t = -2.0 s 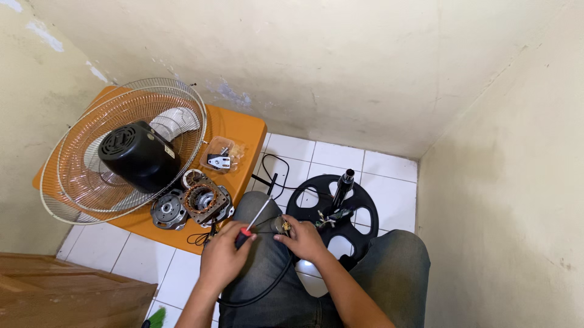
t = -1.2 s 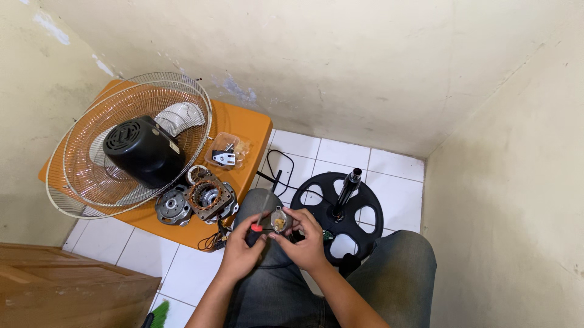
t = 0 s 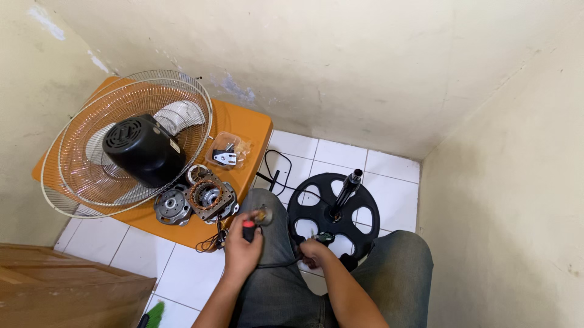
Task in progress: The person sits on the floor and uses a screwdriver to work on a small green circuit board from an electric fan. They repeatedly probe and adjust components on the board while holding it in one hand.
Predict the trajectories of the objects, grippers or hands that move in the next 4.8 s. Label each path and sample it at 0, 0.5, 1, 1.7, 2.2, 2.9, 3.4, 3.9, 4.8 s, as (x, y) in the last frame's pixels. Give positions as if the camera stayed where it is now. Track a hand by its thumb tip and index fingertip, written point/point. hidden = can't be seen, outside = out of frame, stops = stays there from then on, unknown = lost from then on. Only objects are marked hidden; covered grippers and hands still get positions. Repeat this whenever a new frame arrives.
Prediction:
red and black screwdriver: (248, 226) (257, 224) (255, 213) (261, 211) (271, 211) (322, 253) (335, 280) (318, 271) (285, 243)
small round metal motor: (263, 215) (289, 213) (289, 213) (289, 213) (289, 213) (301, 229) (307, 242) (309, 241) (298, 241)
green circuit board in black housing with cable: (323, 239) (351, 206) (333, 205) (288, 203) (303, 213) (318, 221) (328, 224) (332, 219) (309, 213)
left hand: (259, 227)/(255, 211) (267, 231)/(263, 219) (267, 225)/(261, 210) (268, 210)/(276, 222) (280, 218)/(288, 215) (326, 266)/(332, 263) (331, 293)/(339, 290) (325, 282)/(327, 273) (286, 250)/(285, 242)
right hand: (296, 245)/(305, 249) (324, 208)/(327, 209) (351, 162)/(345, 170) (274, 232)/(271, 230) (300, 231)/(285, 246) (316, 207)/(304, 219) (314, 216)/(308, 222) (321, 220)/(303, 218) (306, 219)/(298, 224)

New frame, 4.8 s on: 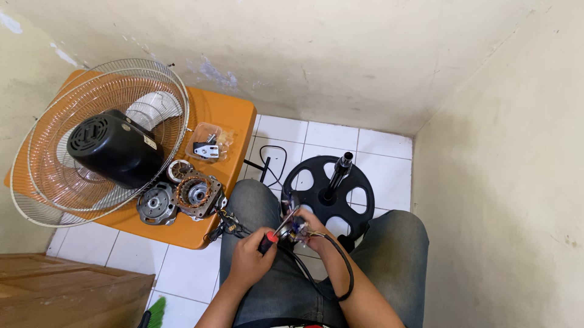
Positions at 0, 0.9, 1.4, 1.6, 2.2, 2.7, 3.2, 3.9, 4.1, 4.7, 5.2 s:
red and black screwdriver: (273, 235) (258, 238) (252, 237) (251, 237) (251, 236) (247, 238) (255, 239) (242, 242) (240, 243) (240, 245) (201, 250)
green circuit board in black housing with cable: (290, 206) (311, 201) (315, 201) (321, 199) (326, 199) (329, 202) (324, 204) (316, 203) (314, 202) (319, 196) (321, 208)
left hand: (275, 242)/(273, 235) (266, 240)/(265, 234) (264, 239)/(262, 234) (263, 238)/(261, 233) (262, 238)/(261, 234) (260, 237)/(257, 233) (260, 241)/(257, 234) (252, 241)/(248, 237) (251, 241)/(247, 237) (251, 243)/(247, 239) (219, 243)/(213, 242)
right hand: (296, 208)/(288, 214) (322, 187)/(301, 197) (326, 187)/(304, 197) (335, 186)/(311, 194) (341, 189)/(324, 190) (341, 194)/(328, 195) (334, 193)/(322, 198) (325, 192)/(312, 195) (324, 190)/(308, 195) (332, 189)/(313, 190) (344, 195)/(302, 195)

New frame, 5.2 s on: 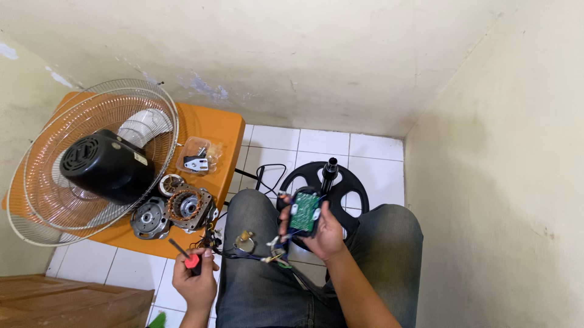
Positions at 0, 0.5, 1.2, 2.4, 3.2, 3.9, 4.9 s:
red and black screwdriver: (191, 260) (202, 251) (264, 246) (263, 237) (263, 237) (266, 232) (263, 229)
green circuit board in black housing with cable: (304, 211) (295, 215) (304, 206) (308, 199) stops
left hand: (208, 252)/(202, 251) (213, 249)/(203, 245) (256, 261)/(249, 248) (260, 262)/(237, 254) (260, 262)/(238, 255) (259, 257)/(244, 240) (248, 250)/(237, 234)
right hand: (325, 197)/(284, 199) (309, 202)/(287, 192) (307, 204)/(301, 179) (297, 208)/(309, 178) (296, 207)/(308, 177) (299, 205)/(309, 178) (301, 205)/(311, 178)

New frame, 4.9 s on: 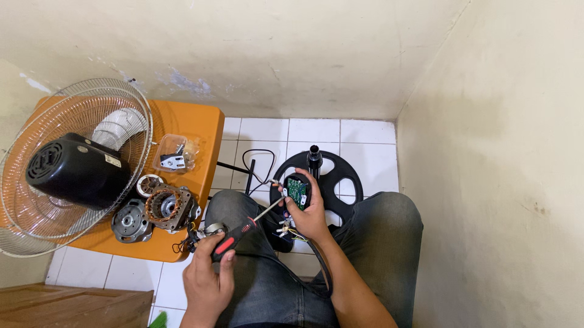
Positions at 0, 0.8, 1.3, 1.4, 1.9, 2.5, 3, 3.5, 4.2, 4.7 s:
left hand: (232, 248)/(220, 232) (221, 244)/(210, 232) (235, 252)/(220, 236) (236, 253)/(222, 236) (233, 250)/(218, 234) (228, 244)/(215, 230) (222, 247)/(210, 228) (221, 249)/(206, 234) (229, 246)/(216, 233) (228, 244)/(216, 231)

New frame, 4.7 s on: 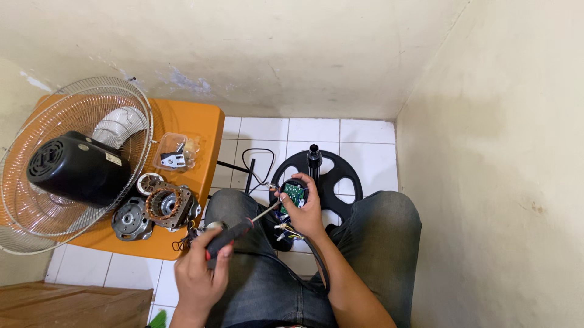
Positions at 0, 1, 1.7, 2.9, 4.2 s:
red and black screwdriver: (244, 227) (236, 230) (221, 234) stops
left hand: (229, 243)/(217, 230) (223, 246)/(206, 238) (203, 251)/(184, 246) (206, 249)/(185, 245) (205, 243)/(186, 238)
right hand: (282, 195)/(291, 178) (277, 197)/(285, 179) (280, 201)/(283, 180) (279, 204)/(281, 181) (277, 206)/(278, 182)

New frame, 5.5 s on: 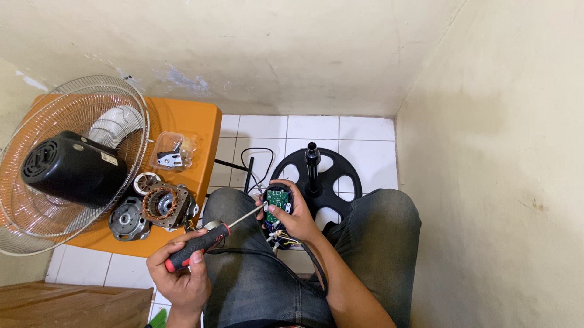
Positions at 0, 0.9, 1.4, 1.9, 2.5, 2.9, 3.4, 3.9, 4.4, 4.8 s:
red and black screwdriver: (216, 234) (232, 227) (227, 221) (222, 220) (236, 223) (237, 218) (239, 223) (235, 220) stops
left hand: (199, 250)/(178, 246) (226, 243)/(203, 239) (217, 235)/(197, 227) (208, 233)/(189, 225) (227, 245)/(209, 232) (221, 235)/(211, 219) (228, 237)/(215, 232) (218, 238)/(204, 224) (230, 240)/(210, 224) (222, 236)/(203, 216)
right hand: (268, 207)/(270, 185) (268, 204)/(272, 184) (269, 203)/(274, 184) (282, 198)/(271, 182) stops

